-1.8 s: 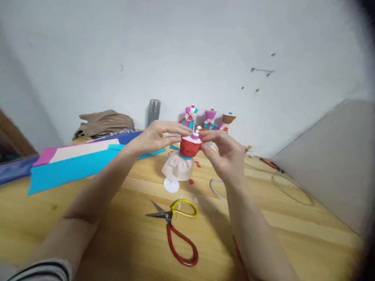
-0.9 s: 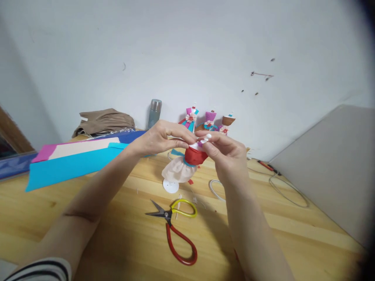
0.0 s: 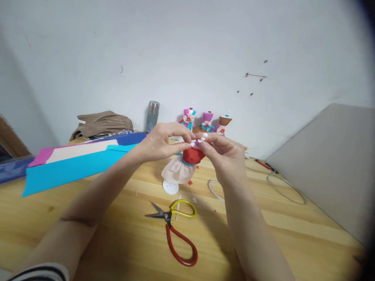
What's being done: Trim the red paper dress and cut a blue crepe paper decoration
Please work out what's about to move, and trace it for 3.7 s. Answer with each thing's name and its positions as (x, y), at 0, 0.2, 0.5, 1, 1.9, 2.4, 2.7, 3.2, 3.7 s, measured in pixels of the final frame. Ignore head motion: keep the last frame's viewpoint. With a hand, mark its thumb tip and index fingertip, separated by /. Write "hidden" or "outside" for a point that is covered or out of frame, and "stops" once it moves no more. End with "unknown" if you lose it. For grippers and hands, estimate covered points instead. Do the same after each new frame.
left hand: (192, 147)/(188, 148) (192, 142)/(186, 146) (192, 150)/(191, 146) (196, 142)/(185, 144) (187, 149)/(183, 149) (188, 152)/(185, 150) (185, 152)/(182, 149) (184, 147)/(179, 148) (182, 146)/(186, 147)
right hand: (197, 140)/(196, 141) (202, 145)/(199, 141) (202, 146)/(204, 149) (202, 145)/(208, 149) (209, 151)/(206, 148) (201, 149)/(201, 151) (203, 148)/(201, 151) (204, 147)/(203, 154) (203, 149)/(199, 150)

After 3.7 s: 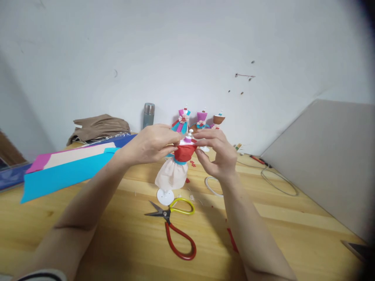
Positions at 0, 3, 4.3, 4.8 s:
left hand: (177, 146)/(181, 146) (175, 142)/(178, 140) (175, 140)/(171, 149) (178, 139)/(180, 143)

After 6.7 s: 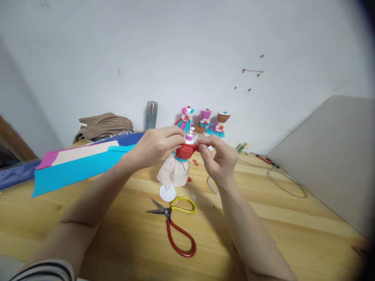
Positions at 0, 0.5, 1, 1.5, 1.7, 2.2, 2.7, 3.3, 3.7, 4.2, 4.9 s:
left hand: (181, 143)/(184, 145) (181, 146)/(178, 149) (181, 143)/(182, 147) (178, 142)/(180, 147) (177, 142)/(177, 149) (184, 143)/(178, 138) (184, 144)/(182, 137) (181, 143)/(182, 136) (182, 144)/(185, 137) stops
right hand: (201, 144)/(196, 148) (196, 145)/(195, 146) (197, 146)/(198, 151) (198, 148)/(200, 155) (201, 146)/(201, 150) (195, 147)/(194, 148) (193, 147)/(189, 150) (192, 150)/(190, 151) (193, 149)/(188, 143) (193, 148)/(191, 152) (194, 149)/(191, 150)

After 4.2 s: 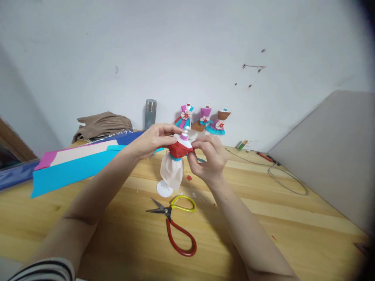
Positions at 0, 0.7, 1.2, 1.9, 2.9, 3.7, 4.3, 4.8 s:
left hand: (182, 142)/(184, 135) (182, 141)/(185, 134) (183, 158)/(192, 133) (186, 155)/(192, 131) (188, 154)/(189, 136) (189, 152)/(187, 136) (188, 151)/(187, 135) (187, 149)/(186, 138)
right hand: (193, 147)/(190, 150) (193, 147)/(190, 149) (194, 147)/(192, 150) (194, 150)/(193, 154) (194, 144)/(192, 151) (197, 148)/(199, 154) (195, 144)/(196, 152) (196, 145)/(197, 152)

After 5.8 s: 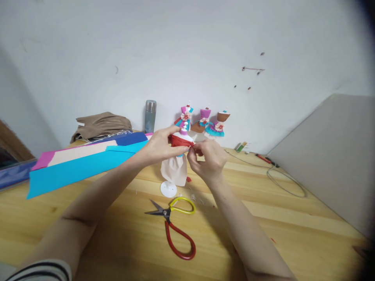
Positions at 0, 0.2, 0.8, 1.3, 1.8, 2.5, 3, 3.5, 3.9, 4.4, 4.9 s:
right hand: (194, 145)/(192, 154) (193, 147)/(193, 153) (194, 147)/(192, 153) (195, 145)/(193, 152) (190, 147)/(189, 154) (195, 141)/(193, 146) (193, 140)/(192, 142) (194, 141)/(192, 144) (195, 139)/(193, 145) stops

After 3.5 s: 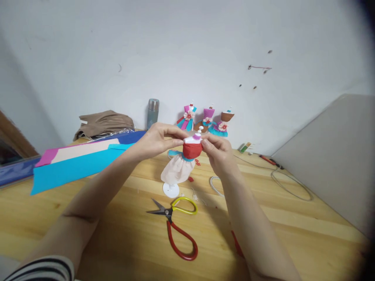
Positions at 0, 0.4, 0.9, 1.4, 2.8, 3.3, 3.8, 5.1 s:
mini mannequin in red and cream paper dress: (185, 161) (185, 163) (186, 160) (185, 159) (183, 158) (182, 158) (182, 158) (176, 151)
left hand: (187, 143)/(189, 143) (186, 149)/(190, 146) (184, 140)/(181, 145) (182, 139)/(181, 144) (181, 140)/(182, 140) (179, 137)/(175, 142) (177, 141)/(174, 145) (188, 147)/(183, 145)
right hand: (198, 140)/(195, 144) (199, 138)/(196, 145) (199, 136)/(198, 145) (199, 136)/(197, 143) (197, 139)/(195, 144) (197, 140)/(195, 146) (198, 140)/(196, 146) (210, 144)/(212, 148)

